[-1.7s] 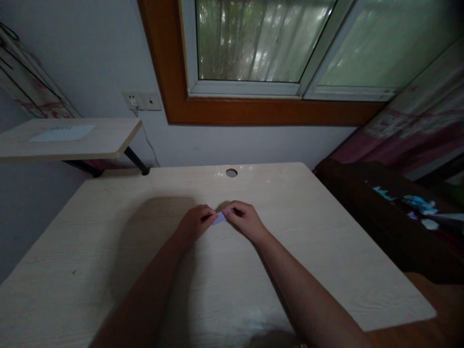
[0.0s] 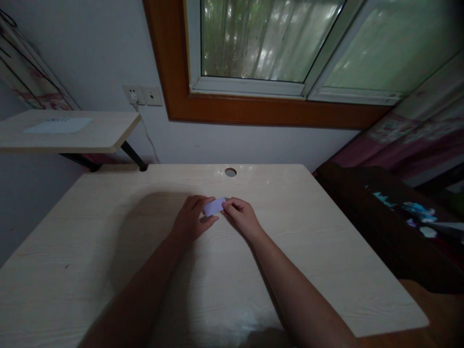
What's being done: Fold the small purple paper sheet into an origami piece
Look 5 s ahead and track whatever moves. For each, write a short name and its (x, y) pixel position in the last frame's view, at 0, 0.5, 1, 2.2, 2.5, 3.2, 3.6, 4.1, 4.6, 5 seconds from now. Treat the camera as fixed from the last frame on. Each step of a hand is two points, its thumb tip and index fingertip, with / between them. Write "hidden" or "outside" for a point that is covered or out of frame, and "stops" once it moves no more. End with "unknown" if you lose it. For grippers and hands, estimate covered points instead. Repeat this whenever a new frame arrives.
left hand: (215, 217)/(215, 200) (214, 217)/(216, 201) (213, 214)/(213, 200) (207, 209)/(203, 218) (207, 210)/(202, 220) (200, 202)/(199, 216) (200, 204)/(206, 198) (201, 212)/(209, 206) (209, 212)/(208, 208) (208, 212)/(206, 212)

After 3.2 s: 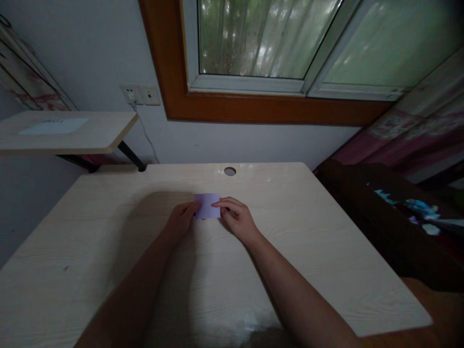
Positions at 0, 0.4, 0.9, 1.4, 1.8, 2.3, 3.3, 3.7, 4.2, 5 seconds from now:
small purple paper sheet: (207, 206) (211, 204) (211, 204) (211, 201) (212, 204) (212, 208) (214, 212) stops
left hand: (198, 202)/(198, 216) (198, 205)/(205, 198) (200, 212)/(208, 206) (207, 212)/(207, 209) (207, 213)/(205, 212) (207, 213)/(204, 203) (209, 213)/(208, 208) (211, 216)/(210, 210) (211, 217)/(214, 211) (209, 214)/(212, 208)
right hand: (223, 210)/(213, 206) (224, 208)/(216, 205) (221, 210)/(214, 206) (218, 209)/(214, 207) (217, 210)/(216, 212) (217, 209)/(221, 209) (216, 212)/(218, 204) (215, 213)/(217, 205) (214, 214)/(216, 205) (218, 206)/(221, 200)

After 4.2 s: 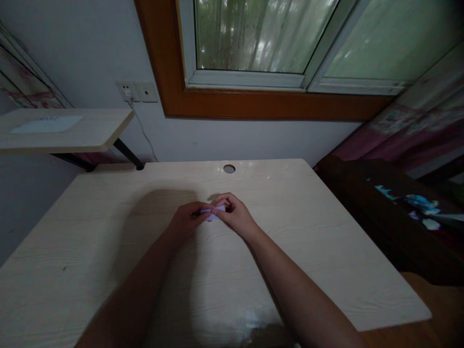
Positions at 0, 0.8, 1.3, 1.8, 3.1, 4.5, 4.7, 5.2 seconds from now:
left hand: (210, 215)/(213, 209) (208, 212)/(211, 206) (208, 211)/(211, 206) (208, 211)/(210, 206) (206, 209)/(207, 193) (202, 204)/(206, 200) (206, 206)/(208, 203) (208, 212)/(206, 211)
right hand: (213, 212)/(215, 202) (217, 204)/(221, 198) (217, 203)/(221, 197) (218, 203)/(221, 197) (212, 214)/(214, 199) (213, 212)/(209, 211) (214, 208)/(213, 208) (213, 211)/(213, 211)

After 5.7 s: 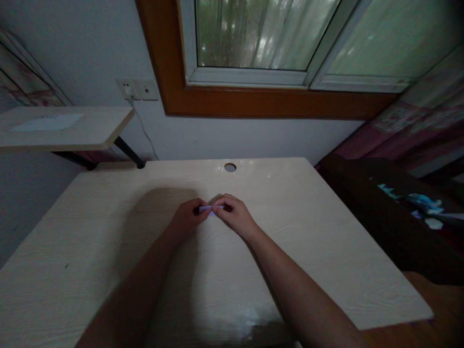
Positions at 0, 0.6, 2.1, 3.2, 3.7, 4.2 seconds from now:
right hand: (213, 208)/(213, 209) (214, 209)/(212, 211) (214, 210)/(213, 212) (216, 209)/(213, 211) (221, 203)/(220, 205) (221, 203)/(219, 205)

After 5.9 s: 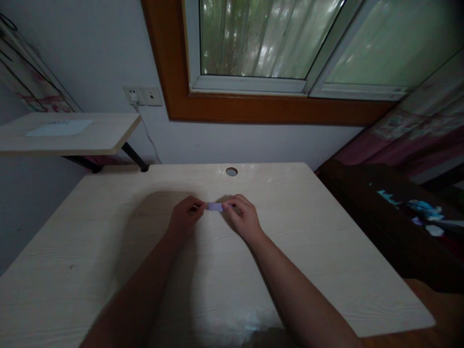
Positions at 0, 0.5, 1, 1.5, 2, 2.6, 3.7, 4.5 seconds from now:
small purple paper sheet: (215, 207) (220, 203) (213, 211) (218, 223) (216, 226) (214, 224) (219, 227) (217, 225)
left hand: (204, 206)/(204, 208) (205, 207)/(207, 204) (209, 213)/(209, 209) (209, 225)/(210, 217) (206, 230)/(207, 217) (204, 231)/(204, 216) (212, 226)/(214, 225) (215, 229)/(218, 228)
right hand: (226, 206)/(224, 207) (230, 202)/(228, 205) (223, 212)/(219, 210) (226, 231)/(225, 219) (233, 232)/(231, 223) (230, 232)/(230, 223) (227, 229)/(223, 226) (223, 229)/(218, 223)

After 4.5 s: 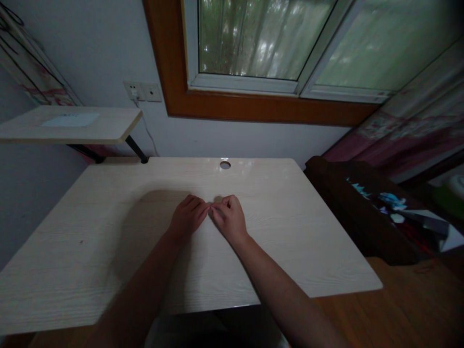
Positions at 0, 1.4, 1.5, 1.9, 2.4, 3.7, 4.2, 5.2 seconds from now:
left hand: (207, 210)/(209, 209) (205, 209)/(206, 206) (204, 209)/(205, 210) (198, 205)/(199, 209) (204, 209)/(204, 213) (203, 208)/(203, 212) (205, 208)/(211, 205) (206, 210)/(208, 192)
right hand: (213, 210)/(210, 206) (222, 205)/(217, 203) (222, 205)/(217, 200) (220, 207)/(219, 196) (219, 207)/(221, 195) (219, 207)/(224, 193) (221, 208)/(224, 193) (216, 211)/(220, 203)

